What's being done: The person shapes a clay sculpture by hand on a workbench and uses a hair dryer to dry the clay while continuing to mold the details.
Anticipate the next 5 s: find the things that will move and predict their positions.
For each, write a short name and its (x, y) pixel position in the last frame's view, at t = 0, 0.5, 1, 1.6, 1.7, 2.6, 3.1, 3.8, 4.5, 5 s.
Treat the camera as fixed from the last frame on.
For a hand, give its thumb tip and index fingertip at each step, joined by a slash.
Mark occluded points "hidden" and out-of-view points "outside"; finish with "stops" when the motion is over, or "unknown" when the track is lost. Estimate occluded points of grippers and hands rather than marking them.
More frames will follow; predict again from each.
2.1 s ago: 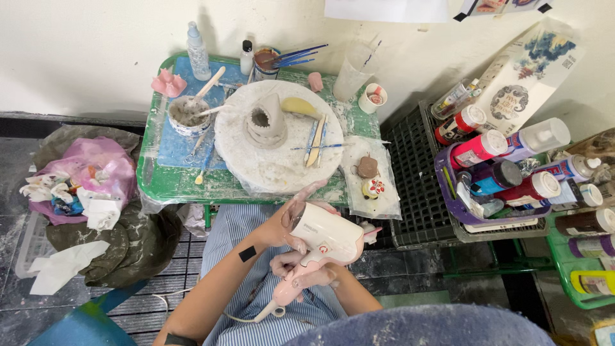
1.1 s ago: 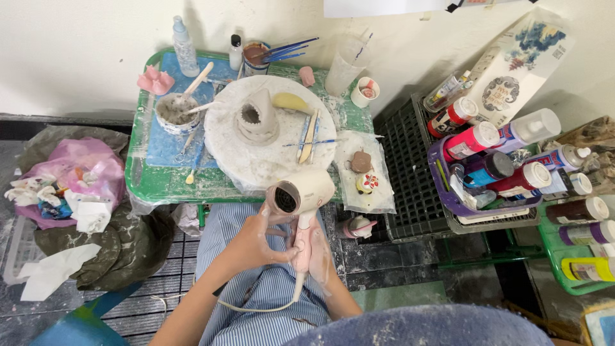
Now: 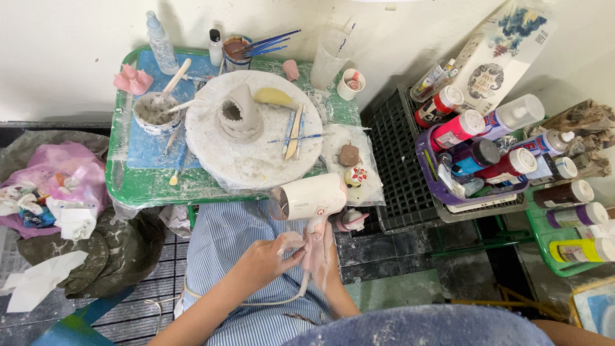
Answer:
white and pink hair dryer: (313, 198) (331, 191) (357, 156) (344, 128) (345, 126) (348, 117) (366, 116) (340, 123) (320, 126) (322, 145)
gray clay shark sculpture: (239, 117) (239, 117) (239, 117) (239, 115) (238, 112) (218, 64) (218, 64) (218, 64) (227, 75) (240, 88)
yellow sponge: (275, 97) (275, 97) (275, 97) (275, 97) (275, 97) hidden hidden (173, 74) (155, 48) (155, 48)
left hand: (297, 256)/(299, 246) (302, 246)/(298, 227) (246, 185)/(235, 169) (254, 144)/(215, 101) (254, 141)/(214, 99) (243, 104)/(242, 91) (174, 28)/(177, 3) (164, 86)/(168, 73) (222, 119)/(212, 80) (207, 131)/(210, 102)
right hand: (319, 233)/(311, 225) (329, 222)/(321, 213) (347, 192)/(356, 183) (337, 164)/(348, 151) (338, 164)/(349, 151) (341, 148)/(357, 135) (355, 146)/(371, 136) (337, 153)/(353, 140) (323, 160)/(338, 137) (324, 175)/(336, 158)

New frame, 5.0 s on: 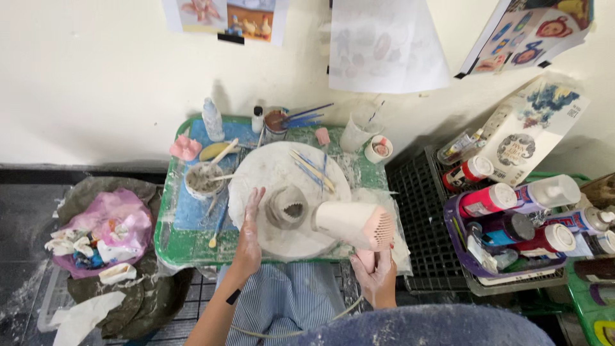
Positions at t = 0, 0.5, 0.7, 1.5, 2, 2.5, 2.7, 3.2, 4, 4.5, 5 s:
white and pink hair dryer: (355, 226) (380, 228) (371, 228) (367, 233) (367, 232) (367, 232) (365, 231) (369, 232) (380, 241) (378, 241) (371, 240)
gray clay shark sculpture: (287, 208) (278, 203) (274, 199) (275, 197) (273, 198) (271, 198) (271, 197) (281, 205) (280, 204) (278, 199) (275, 194)
left hand: (250, 223)/(253, 189) (284, 233)/(246, 184) (291, 220)/(249, 178) (293, 210)/(242, 181) (288, 218)/(237, 183) (287, 223)/(237, 186) (288, 211)/(240, 177) (284, 244)/(264, 220) (306, 232)/(304, 213) (297, 222)/(290, 218) (280, 218)/(287, 202)
right hand: (355, 257)/(368, 240) (371, 259)/(388, 241) (363, 260)/(375, 244) (361, 265)/(372, 250) (361, 263)/(373, 247) (360, 263)/(373, 248) (359, 263)/(371, 247) (365, 263)/(375, 248) (371, 273)/(383, 256) (370, 274)/(383, 256) (365, 274)/(377, 259)

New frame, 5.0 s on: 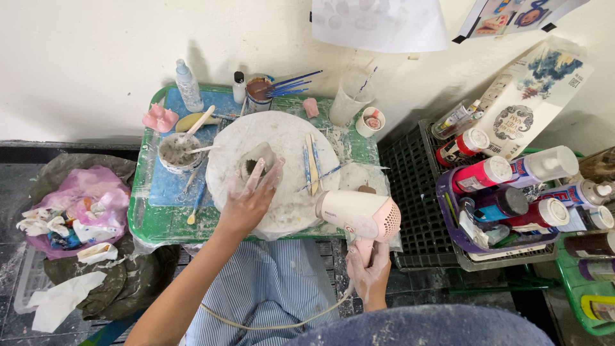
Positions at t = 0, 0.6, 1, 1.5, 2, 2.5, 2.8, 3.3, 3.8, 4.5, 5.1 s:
white and pink hair dryer: (360, 214) (353, 215) (374, 209) (385, 198) (374, 195) (374, 182) (378, 183) (373, 182) (372, 179) (373, 177) (356, 204)
gray clay shark sculpture: (259, 166) (257, 171) (269, 180) (285, 179) (297, 185) stops
left hand: (266, 192)/(273, 176) (246, 211)/(221, 186) (255, 220)/(238, 197) (286, 227)/(263, 191) (281, 225)/(263, 193) (348, 246)/(347, 219) (366, 272)/(353, 222) (366, 270)/(347, 221) (361, 262)/(339, 220) (351, 249)/(329, 228) (228, 263)/(224, 260)
right hand: (354, 247)/(366, 233) (350, 248)/(360, 234) (356, 243)/(370, 226) (373, 234)/(388, 216) (374, 231)/(388, 208) (376, 220)/(369, 200) (377, 221)/(369, 199) (370, 222)/(368, 198) (369, 218)/(362, 195) (368, 217)/(359, 199) (351, 239)/(350, 218)

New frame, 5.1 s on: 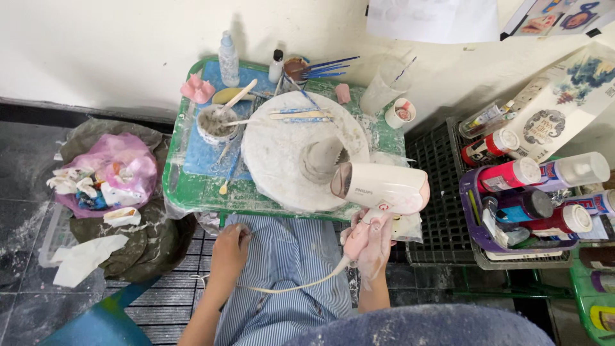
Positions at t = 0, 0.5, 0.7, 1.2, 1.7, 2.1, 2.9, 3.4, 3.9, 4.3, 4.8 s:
white and pink hair dryer: (382, 189) (374, 186) (365, 189) (386, 187) (400, 182) (420, 190) (416, 183) (393, 186) (415, 188) (396, 188) (410, 177)
left hand: (248, 236)/(245, 233) (251, 238)/(246, 228) (253, 237)/(247, 227) (259, 235)/(251, 232) (302, 250)/(297, 229) (385, 214)/(396, 228) (371, 205)/(393, 218) (370, 213)/(385, 214) (368, 212)/(380, 210) (316, 173)/(302, 146) (311, 165)/(308, 134)
right hand: (375, 222)/(375, 202) (371, 220)/(365, 204) (363, 220)/(366, 203) (376, 217)/(396, 202) (394, 212)/(399, 201) (410, 220)/(419, 202) (406, 213)/(406, 198) (387, 214)/(390, 198) (403, 216)/(408, 201) (392, 216)/(406, 203) (407, 206)/(411, 191)

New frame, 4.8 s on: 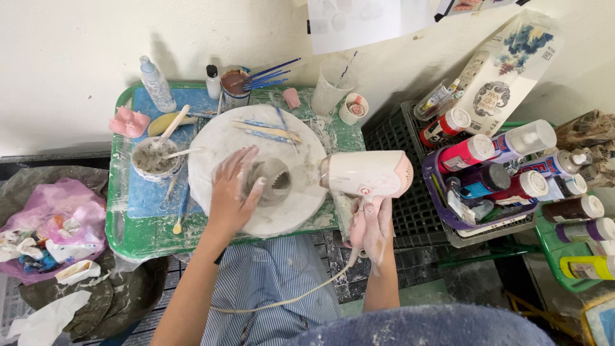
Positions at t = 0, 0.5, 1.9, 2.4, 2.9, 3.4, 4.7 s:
white and pink hair dryer: (368, 175) (351, 187) (355, 195) (354, 200) (348, 197) (372, 199) (376, 196)
gray clay shark sculpture: (271, 182) (260, 176) (257, 184) (274, 183) (288, 166) (284, 163) (284, 173)
left hand: (264, 182)/(255, 151) (251, 167)/(256, 142) (220, 195)/(232, 151) (236, 198)/(227, 165) (264, 206)/(256, 179) (285, 196)/(266, 164) (289, 200)/(266, 175)
right hand: (370, 205)/(372, 188) (352, 216)/(361, 193) (357, 225)/(366, 203) (354, 227)/(365, 208) (350, 223)/(364, 204) (365, 226)/(376, 213) (366, 225)/(374, 211)

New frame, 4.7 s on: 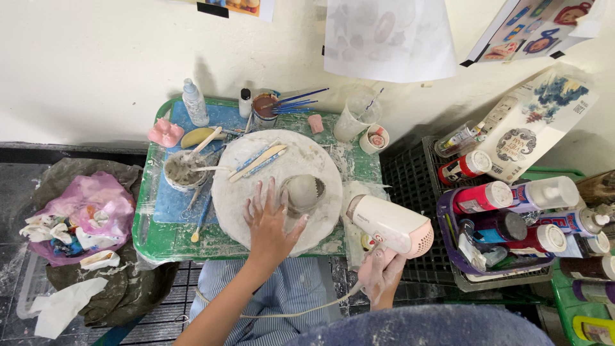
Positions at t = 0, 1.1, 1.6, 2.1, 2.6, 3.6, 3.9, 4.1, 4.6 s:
white and pink hair dryer: (390, 226) (358, 227) (357, 230) (355, 231) (361, 231) (355, 221) (348, 219) (342, 218) (315, 215)
gray clay shark sculpture: (303, 193) (303, 191) (296, 201) (291, 202) (286, 204) (273, 199) (266, 195) stops
left hand: (305, 220)/(285, 193) (300, 221)/(281, 189) (288, 231)/(273, 205) (284, 232)/(274, 205) (271, 220)/(259, 197) (264, 223)/(249, 191) (268, 225)/(242, 190) (270, 217)/(245, 183) (272, 216)/(247, 183)
right hand: (377, 254)/(387, 240) (355, 252)/(366, 234) (353, 254)/(360, 241) (352, 259)/(359, 243) (358, 259)/(368, 240) (350, 249)/(361, 229) (348, 247)/(354, 229) (338, 247)/(346, 229) (315, 243)/(334, 220)

